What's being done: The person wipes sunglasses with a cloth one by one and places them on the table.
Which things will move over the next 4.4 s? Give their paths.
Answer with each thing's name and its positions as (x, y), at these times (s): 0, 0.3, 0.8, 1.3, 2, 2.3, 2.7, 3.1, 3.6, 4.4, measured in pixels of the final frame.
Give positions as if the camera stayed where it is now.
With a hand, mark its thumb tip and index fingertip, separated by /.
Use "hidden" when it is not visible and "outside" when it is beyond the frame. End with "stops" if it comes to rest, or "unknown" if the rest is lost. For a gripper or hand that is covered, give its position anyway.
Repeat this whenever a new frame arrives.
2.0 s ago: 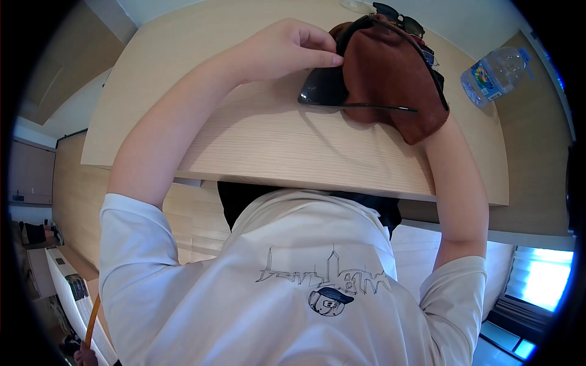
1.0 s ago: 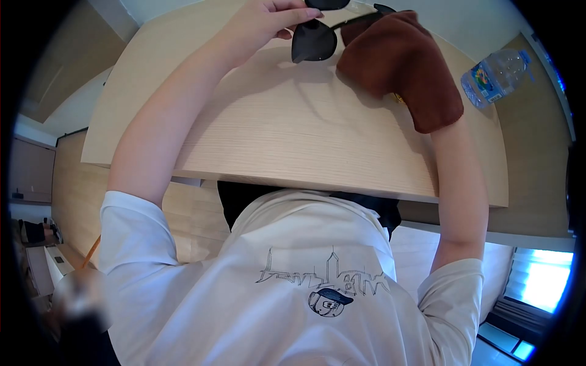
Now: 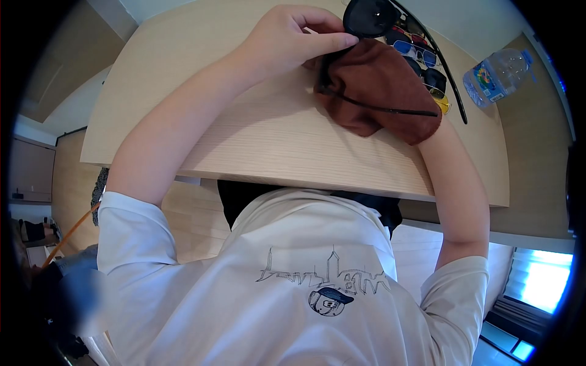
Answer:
black sunglasses: (355, 39) (357, 40) (353, 37) (350, 32) (349, 31) (352, 33) (350, 32) (346, 30) (312, 17) (328, 53)
brown cleaning cloth: (378, 89) (380, 89) (380, 88) (380, 88) (378, 90) (380, 90) (379, 89) (378, 89) (392, 74) (383, 67)
left hand: (347, 43)/(346, 42) (346, 42)/(346, 41) (347, 39)/(346, 40) (346, 29)/(347, 36) (344, 30)/(343, 35) (345, 35)/(343, 38) (346, 29)/(346, 35) (337, 30)/(337, 36) (306, 9)/(305, 17) (332, 53)/(333, 56)
right hand: (338, 94)/(344, 91) (339, 99)/(335, 90) (337, 89)/(334, 78) (333, 86)/(331, 69) (334, 87)/(323, 68) (335, 87)/(326, 74) (332, 89)/(333, 76) (333, 84)/(336, 78) (351, 65)/(347, 50) (372, 37)/(360, 15)

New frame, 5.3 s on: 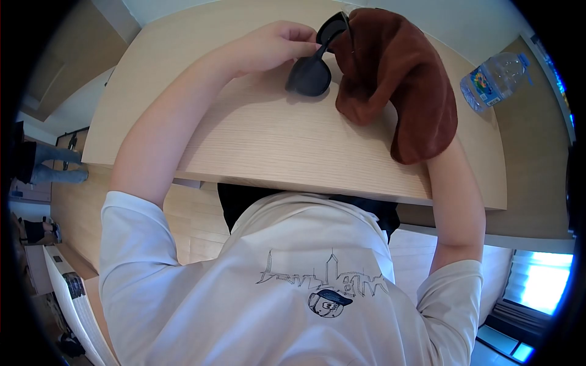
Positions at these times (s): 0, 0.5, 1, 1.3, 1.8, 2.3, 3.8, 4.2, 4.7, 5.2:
black sunglasses: (320, 53) (322, 53) (337, 54) (341, 57) (324, 40) (272, 10) (267, 2) stops
brown cleaning cloth: (399, 79) (390, 87) (388, 88) (390, 89) (394, 86) (391, 94) (336, 182) (331, 183) (329, 178) (323, 182)
yellow-lens sunglasses: (440, 110) (440, 110) (440, 110) (440, 110) (440, 110) (440, 110) (428, 108) (415, 136) (346, 95) (302, 54)
left hand: (319, 50)/(320, 57) (318, 48)/(317, 56) (327, 47)/(325, 57) (327, 55)/(327, 47) (312, 43)/(319, 33) (267, 10)/(266, 7) (418, 106)/(413, 93) (411, 122)/(414, 116) (338, 86)/(343, 85) (298, 52)/(296, 44)
right hand: (385, 70)/(361, 55) (350, 73)/(339, 83) (349, 71)/(346, 72) (357, 65)/(367, 80) (368, 64)/(358, 54) (352, 112)/(342, 99) (339, 245)/(317, 253) (324, 251)/(303, 248) (339, 248)/(325, 251) (328, 222)/(303, 225)

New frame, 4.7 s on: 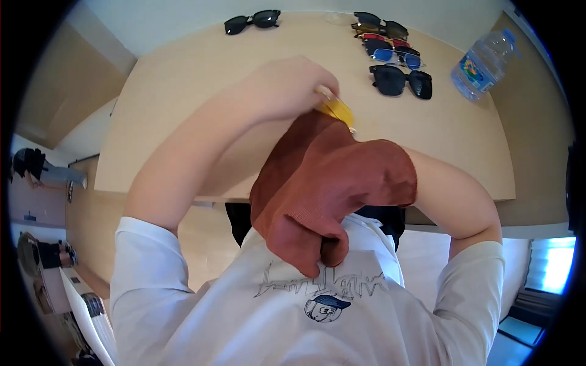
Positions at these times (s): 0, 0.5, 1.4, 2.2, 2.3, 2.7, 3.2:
brown cleaning cloth: (320, 185) (311, 188) (368, 66) (373, 86) stops
yellow-lens sunglasses: (330, 103) (284, 71) (291, 54) (315, 53) (313, 52) (310, 47) (305, 47)
left hand: (324, 95)/(330, 93) (285, 68)/(283, 60) (297, 51)/(300, 40) (325, 60)/(322, 56) (327, 59)/(322, 59) (316, 46)/(321, 49) (313, 46)/(311, 51)
right hand: (337, 251)/(322, 254) (321, 226)/(295, 230) (341, 80)/(334, 59) (340, 84)/(332, 67) (335, 78)/(330, 66) (335, 78)/(331, 64) (343, 87)/(345, 73)

